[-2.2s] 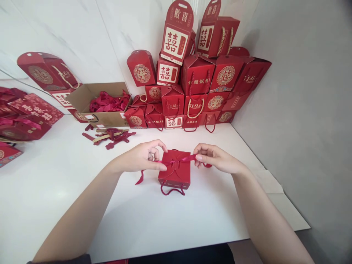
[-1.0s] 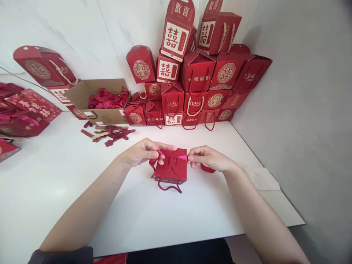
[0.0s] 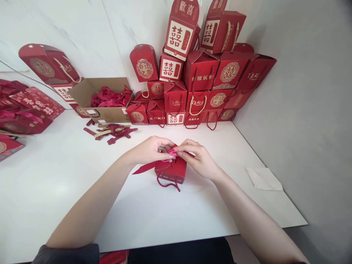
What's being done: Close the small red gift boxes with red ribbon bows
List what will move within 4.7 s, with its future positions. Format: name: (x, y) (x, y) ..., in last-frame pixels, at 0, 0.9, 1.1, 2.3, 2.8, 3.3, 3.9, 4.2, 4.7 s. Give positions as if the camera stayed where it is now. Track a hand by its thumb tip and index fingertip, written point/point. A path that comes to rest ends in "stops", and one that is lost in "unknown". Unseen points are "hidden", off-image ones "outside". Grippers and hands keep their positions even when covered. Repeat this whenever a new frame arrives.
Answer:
left hand: (175, 158)/(180, 154) (177, 154)/(172, 153) (177, 154)/(174, 154) (178, 156)/(171, 152) (171, 155)/(174, 151) (171, 152)/(174, 153) (173, 153)/(170, 153) (168, 152)/(165, 156) (163, 151)/(172, 150)
right hand: (179, 152)/(171, 152) (180, 146)/(178, 149) (177, 148)/(176, 151) (183, 159)/(175, 160) (181, 156)/(176, 156) (178, 152)/(174, 151) (178, 153)/(176, 154) (183, 150)/(183, 154) (188, 148)/(187, 148)

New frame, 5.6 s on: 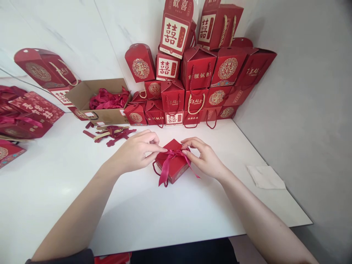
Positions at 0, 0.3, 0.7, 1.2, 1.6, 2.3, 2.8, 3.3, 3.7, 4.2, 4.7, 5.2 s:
left hand: (158, 151)/(168, 152) (163, 151)/(166, 152) (175, 154)/(167, 158) (180, 156)/(174, 158) (178, 162)/(175, 157) (170, 148)/(164, 159) (178, 153)/(168, 159) (173, 149)/(173, 158) (169, 147)/(166, 157) (168, 146)/(168, 153) (170, 145)/(163, 153) (174, 153)/(162, 154)
right hand: (186, 151)/(183, 151) (186, 150)/(183, 152) (181, 150)/(184, 156) (183, 147)/(187, 158) (185, 147)/(189, 159) (188, 147)/(190, 158) (186, 146)/(188, 159) (196, 136)/(191, 138) (180, 165)/(179, 164) (167, 175)/(154, 166) (173, 175)/(168, 176) (182, 160)/(182, 159)

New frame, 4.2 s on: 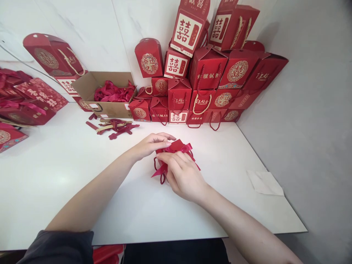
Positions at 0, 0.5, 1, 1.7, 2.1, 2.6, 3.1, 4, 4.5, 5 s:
small red gift box with gold emblem: (173, 158) (173, 159) (173, 161) (173, 161) (175, 163) (78, 145) (24, 135) stops
red satin ribbon: (175, 152) (176, 152) (176, 154) (175, 153) (181, 156) (75, 134) (16, 122) stops
small red gift box with gold lettering: (208, 70) (208, 70) (208, 70) (208, 70) (208, 70) (208, 70) (208, 70) (208, 70) (208, 70) (206, 57)
left hand: (172, 143)/(171, 151) (174, 143)/(165, 150) (177, 151)/(165, 151) (170, 143)/(168, 147) (184, 174)/(188, 146) unknown
right hand: (169, 171)/(157, 161) (175, 172)/(171, 173) (185, 157)/(186, 157) (194, 181)/(199, 184) (195, 172)/(196, 176) (192, 168)/(198, 174) (191, 167)/(197, 172) (185, 153)/(185, 155) (211, 52)/(219, 44) (229, 21)/(233, 30)

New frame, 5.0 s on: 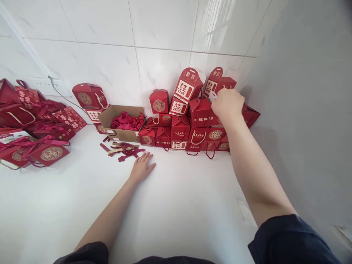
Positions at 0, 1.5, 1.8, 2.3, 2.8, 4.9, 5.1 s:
small red gift box with gold lettering: (202, 112) (174, 182) (175, 190) (175, 187) (175, 183) (172, 170) (172, 171)
left hand: (155, 163)/(153, 155) (175, 192)/(180, 173) (177, 200)/(181, 189) (173, 199)/(166, 187) (174, 192)/(167, 182) (157, 171)/(164, 159) (158, 172)/(165, 160)
right hand: (216, 97)/(220, 99) (180, 181)/(179, 176) (184, 186)/(182, 184) (185, 182)/(183, 184) (189, 177)/(184, 179) unknown

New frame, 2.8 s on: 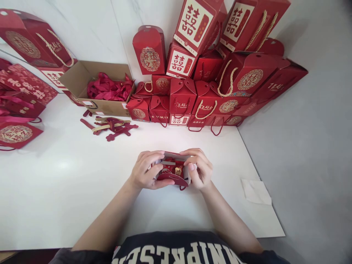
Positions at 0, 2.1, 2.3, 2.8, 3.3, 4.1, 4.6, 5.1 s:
small red gift box with gold lettering: (173, 170) (168, 155) (168, 156) (168, 156) (167, 155) (169, 153) (168, 154) (172, 157)
left hand: (172, 182)/(163, 170) (150, 155)/(158, 141) (151, 156)/(159, 142) (154, 159)/(162, 145) (165, 166)/(154, 137) (163, 158)/(163, 146) (161, 156)/(165, 145) (120, 127)/(119, 121)

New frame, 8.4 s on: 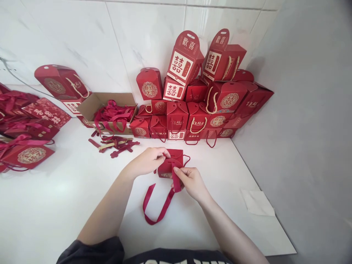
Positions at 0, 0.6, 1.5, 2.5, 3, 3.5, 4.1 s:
red satin ribbon: (169, 197) (171, 194) (173, 178) (175, 191) (175, 190) (176, 181) (177, 172)
left hand: (164, 157)/(169, 159) (174, 162)/(170, 171) (167, 162)/(171, 151) (160, 151)/(164, 151) (161, 151)/(161, 156) unknown
right hand: (174, 167)/(173, 182) (174, 168)/(174, 183) (178, 144)/(177, 145) (168, 153)/(165, 153) (167, 153)/(164, 153) (189, 157)/(187, 161) (180, 169)/(181, 178)

